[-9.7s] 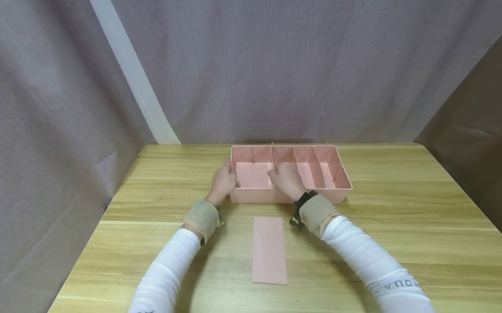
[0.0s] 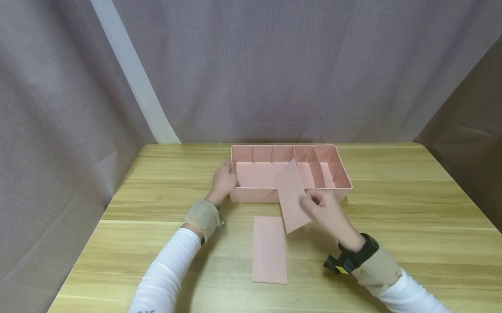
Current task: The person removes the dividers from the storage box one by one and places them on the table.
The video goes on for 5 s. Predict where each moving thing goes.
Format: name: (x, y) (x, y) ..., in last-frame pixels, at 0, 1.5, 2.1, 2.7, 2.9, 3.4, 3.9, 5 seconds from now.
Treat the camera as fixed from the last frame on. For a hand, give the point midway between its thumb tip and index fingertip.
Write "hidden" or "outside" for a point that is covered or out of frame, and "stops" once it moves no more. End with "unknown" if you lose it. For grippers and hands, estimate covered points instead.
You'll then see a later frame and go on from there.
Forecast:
pink plastic divider: (293, 196) (299, 208) (299, 214) (301, 220) (302, 222) (302, 227) (303, 230) (304, 233)
right hand: (314, 202) (322, 216) (321, 221) (322, 227) (322, 228) (322, 231) (323, 233) (326, 240)

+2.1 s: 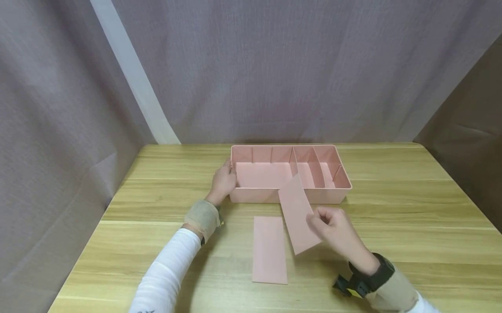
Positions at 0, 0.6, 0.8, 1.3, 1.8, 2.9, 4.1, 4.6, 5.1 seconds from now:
pink plastic divider: (299, 214) (301, 220) (302, 222) (302, 227) (303, 230) (304, 233) (303, 236) stops
right hand: (321, 221) (321, 227) (322, 228) (322, 231) (323, 233) (326, 240) (324, 247) (327, 249) (327, 251)

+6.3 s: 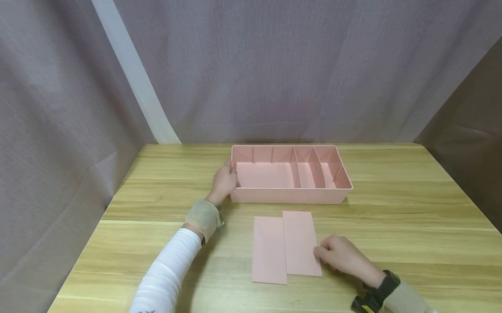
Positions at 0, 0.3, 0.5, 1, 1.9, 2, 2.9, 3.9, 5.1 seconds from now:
right hand: (328, 253) (329, 253) (328, 252) (327, 249) (324, 245) (324, 244) (323, 238) (323, 227) (322, 215)

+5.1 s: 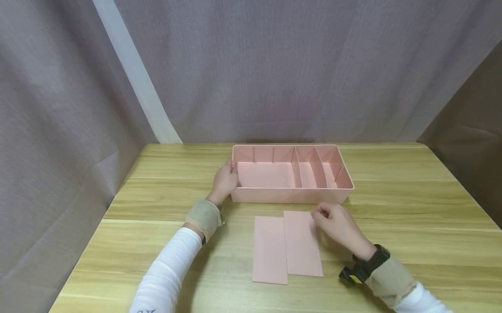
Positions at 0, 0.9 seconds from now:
right hand: (323, 215) (323, 204)

